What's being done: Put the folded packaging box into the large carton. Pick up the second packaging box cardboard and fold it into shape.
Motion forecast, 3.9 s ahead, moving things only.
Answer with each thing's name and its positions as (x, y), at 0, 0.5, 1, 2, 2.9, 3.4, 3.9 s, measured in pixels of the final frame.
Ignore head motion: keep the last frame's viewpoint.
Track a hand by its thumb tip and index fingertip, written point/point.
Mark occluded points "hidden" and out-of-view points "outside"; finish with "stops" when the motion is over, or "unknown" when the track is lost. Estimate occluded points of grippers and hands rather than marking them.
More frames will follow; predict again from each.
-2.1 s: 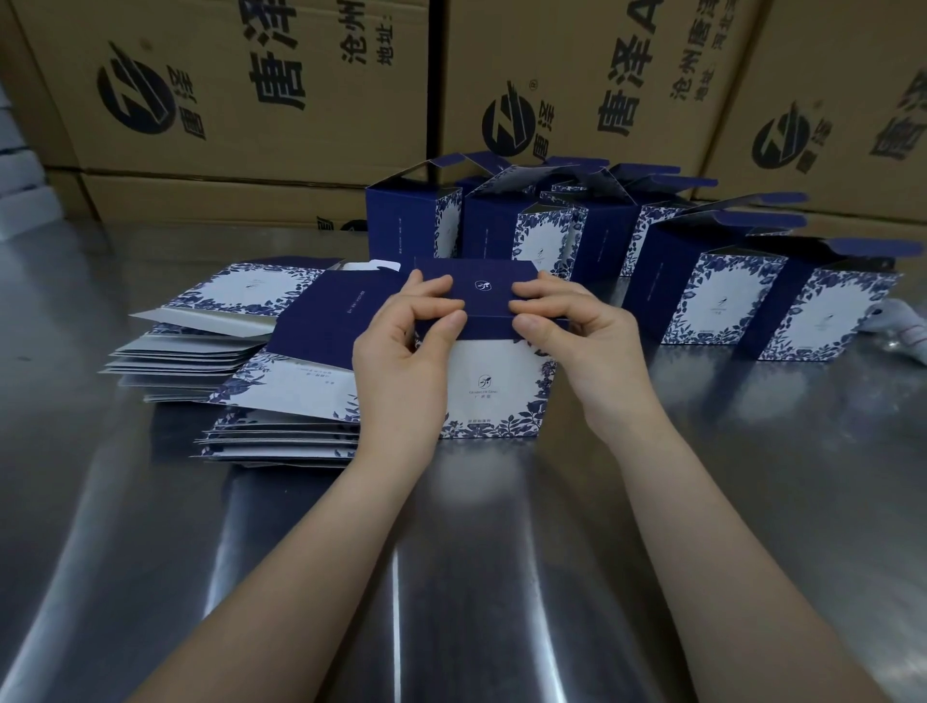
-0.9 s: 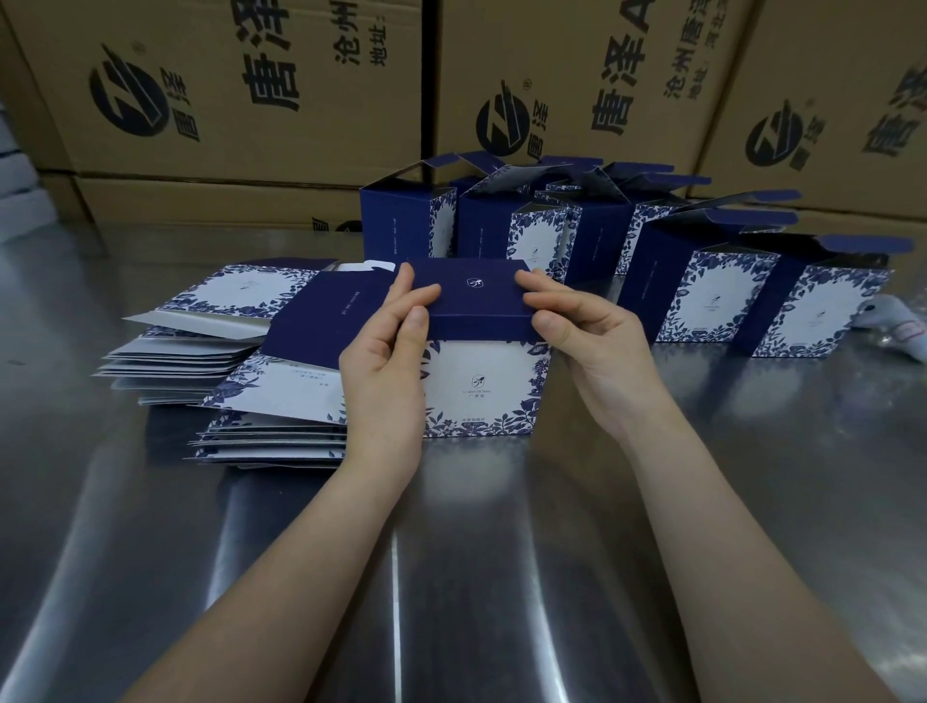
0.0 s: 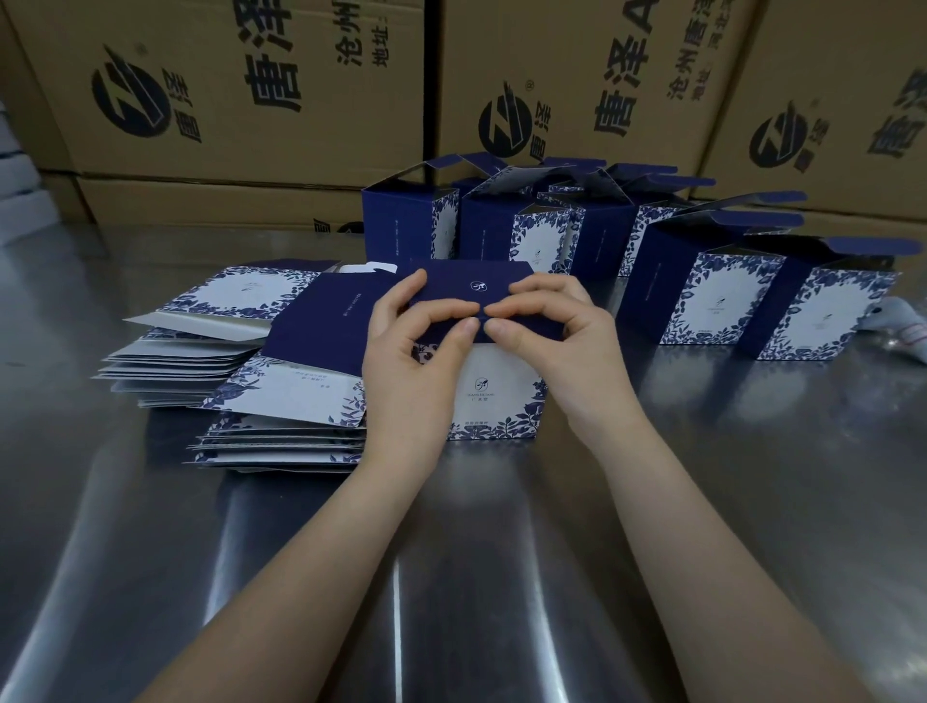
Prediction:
navy and white floral packaging box: (477, 357) (480, 348) (482, 340) (603, 275) (622, 271) stops
navy and white floral packaging box: (322, 322) (322, 322) (322, 322) (322, 322) (322, 322) (333, 321) (396, 323)
left hand: (471, 321)/(479, 304) (454, 324)/(452, 269) (457, 337)/(441, 269) (518, 423)/(546, 420) (430, 344)/(437, 318) (381, 386)/(378, 351) (446, 372)/(442, 349)
right hand: (486, 326)/(492, 308) (498, 315)/(494, 306) (493, 311)/(486, 296) (598, 292)/(615, 241) (553, 298)/(560, 248) (453, 380)/(430, 378) (467, 342)/(446, 355)

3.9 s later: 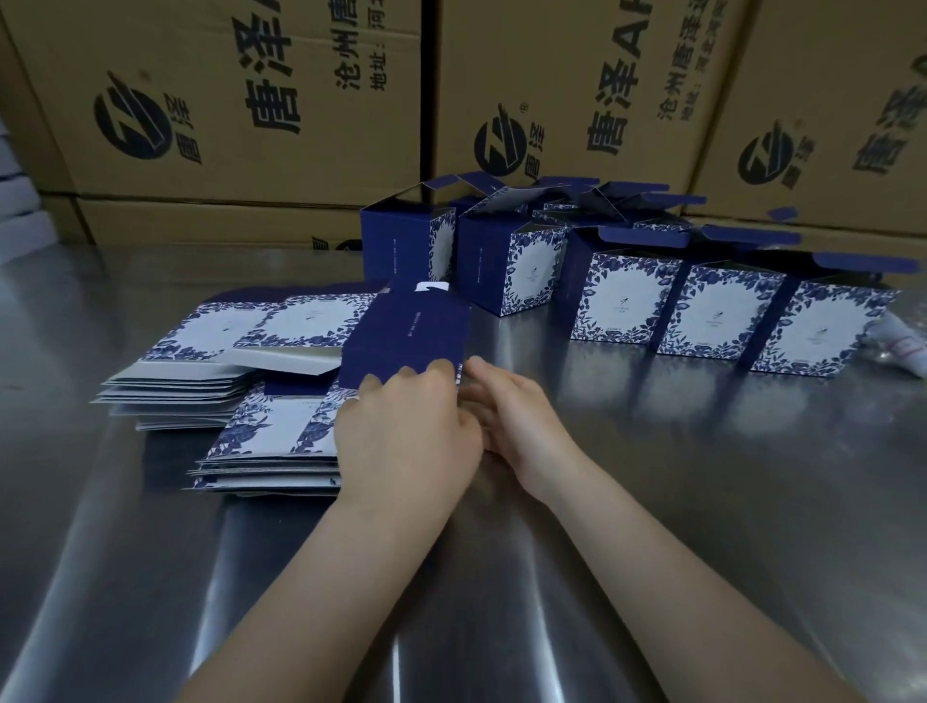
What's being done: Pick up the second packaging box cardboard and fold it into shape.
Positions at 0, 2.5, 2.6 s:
navy and white floral packaging box: (395, 345) (434, 304) (425, 305)
right hand: (466, 361)/(445, 375) (500, 345)/(488, 284) (482, 356)/(477, 291)

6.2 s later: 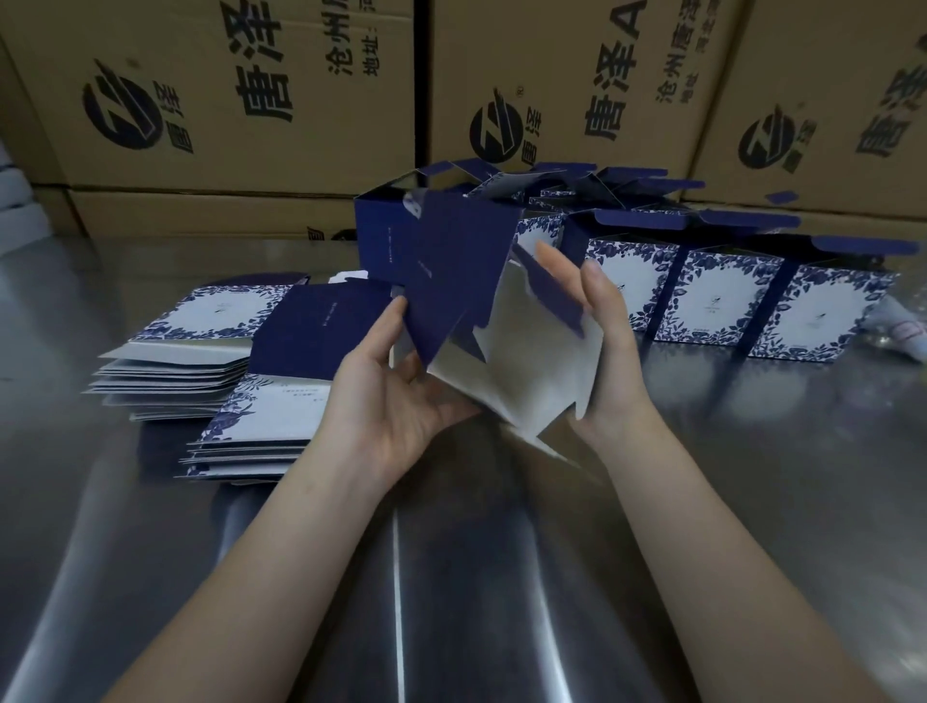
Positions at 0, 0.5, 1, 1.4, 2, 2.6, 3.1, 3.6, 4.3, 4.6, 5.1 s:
navy and white floral packaging box: (492, 312) (499, 295) (505, 276) (503, 271) (509, 282) (486, 282) (483, 280) (474, 282) (498, 291) (499, 295) (494, 299)

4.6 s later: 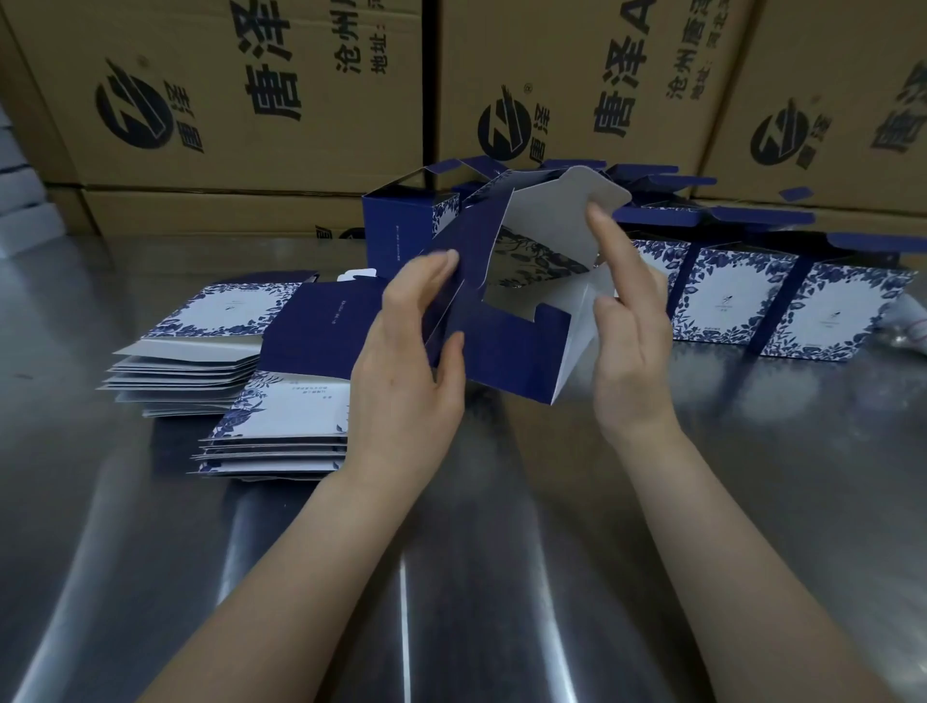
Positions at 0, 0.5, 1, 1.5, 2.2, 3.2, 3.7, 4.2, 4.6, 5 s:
navy and white floral packaging box: (510, 293) (504, 297) (492, 311) (513, 316) (494, 332) (495, 320) (497, 324) stops
left hand: (456, 336)/(452, 259) (456, 325)/(468, 279) (434, 317)/(439, 281) (445, 301)/(448, 283) (456, 314)/(412, 245) (414, 294)/(400, 230) (425, 304)/(400, 216) (456, 316)/(434, 234) (449, 314)/(414, 222) (466, 328)/(421, 226)
right hand: (602, 300)/(598, 215) (602, 319)/(583, 223) (542, 301)/(606, 244) (565, 283)/(576, 238) (547, 291)/(558, 242) (563, 273)/(567, 215) (562, 286)/(560, 216) (496, 342)/(541, 227) (494, 348)/(547, 218) (498, 346)/(537, 241)

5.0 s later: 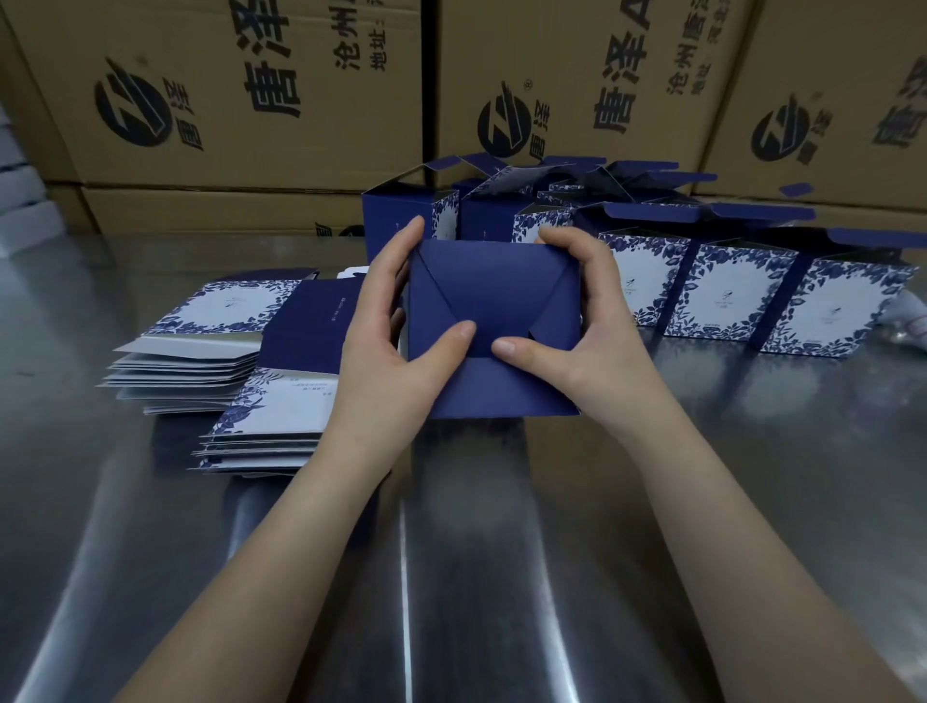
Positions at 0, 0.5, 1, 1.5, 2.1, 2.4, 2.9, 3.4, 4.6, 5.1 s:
navy and white floral packaging box: (494, 326) (489, 335) (488, 337) (488, 338) (499, 334) (504, 338) (501, 331) (500, 329) (509, 277) (464, 257)
left hand: (465, 324)/(420, 223) (461, 329)/(413, 230) (461, 330)/(413, 234) (461, 330)/(414, 236) (486, 366)/(422, 224) (499, 377)/(428, 227) (499, 379)/(431, 226) (497, 376)/(428, 225) (414, 270)/(433, 269) (483, 308)/(373, 234)
right hand: (498, 342)/(536, 237) (489, 342)/(535, 248) (486, 342)/(531, 252) (492, 337)/(530, 251) (519, 310)/(533, 248) (524, 313)/(533, 253) (497, 332)/(522, 251) (496, 332)/(516, 251) (617, 270)/(603, 245) (585, 249)/(586, 229)

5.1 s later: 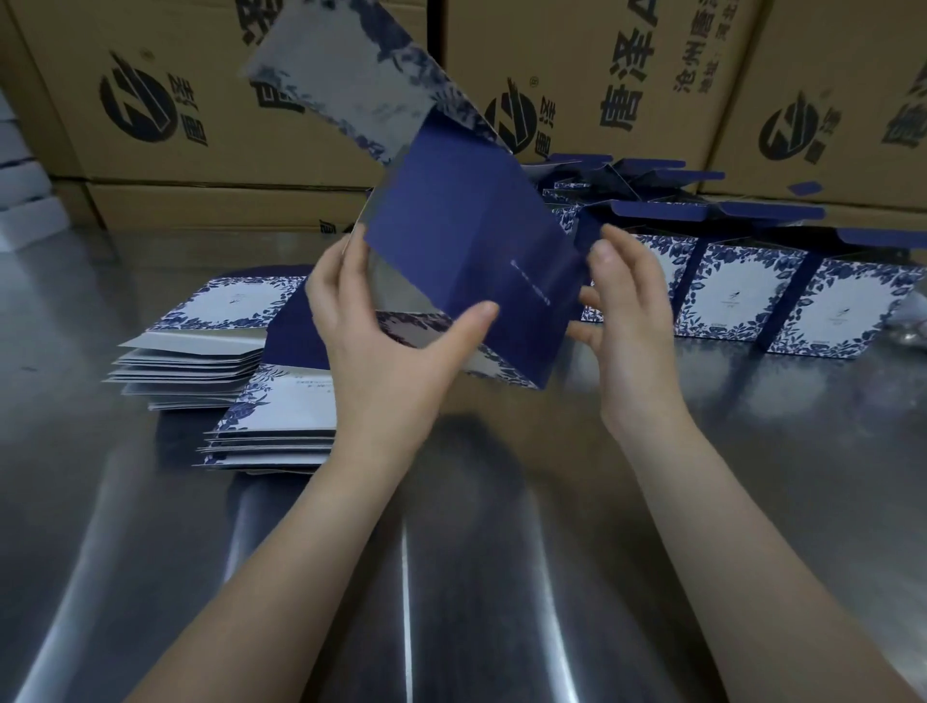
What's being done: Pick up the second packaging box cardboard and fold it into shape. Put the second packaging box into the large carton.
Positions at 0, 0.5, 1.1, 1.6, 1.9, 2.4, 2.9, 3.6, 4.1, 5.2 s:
navy and white floral packaging box: (471, 254) (490, 251) (488, 280) (487, 285) (482, 287) (498, 281) (493, 271) (511, 285) (502, 277) (502, 291)
left hand: (490, 306)/(380, 230) (542, 351)/(442, 236) (421, 330)/(397, 314) (436, 343)/(388, 275) (446, 349)/(392, 279) (444, 326)/(426, 289) (423, 330)/(421, 300) (435, 336)/(427, 298) (429, 337)/(419, 294) (431, 349)/(424, 306)
right hand: (593, 247)/(595, 226) (486, 353)/(553, 235) (565, 298)/(565, 289) (532, 306)/(547, 256) (532, 323)/(496, 310) (454, 333)/(462, 333) (476, 312)/(467, 304) (478, 334)/(478, 332) (467, 321)/(472, 338) (466, 339)/(470, 358)

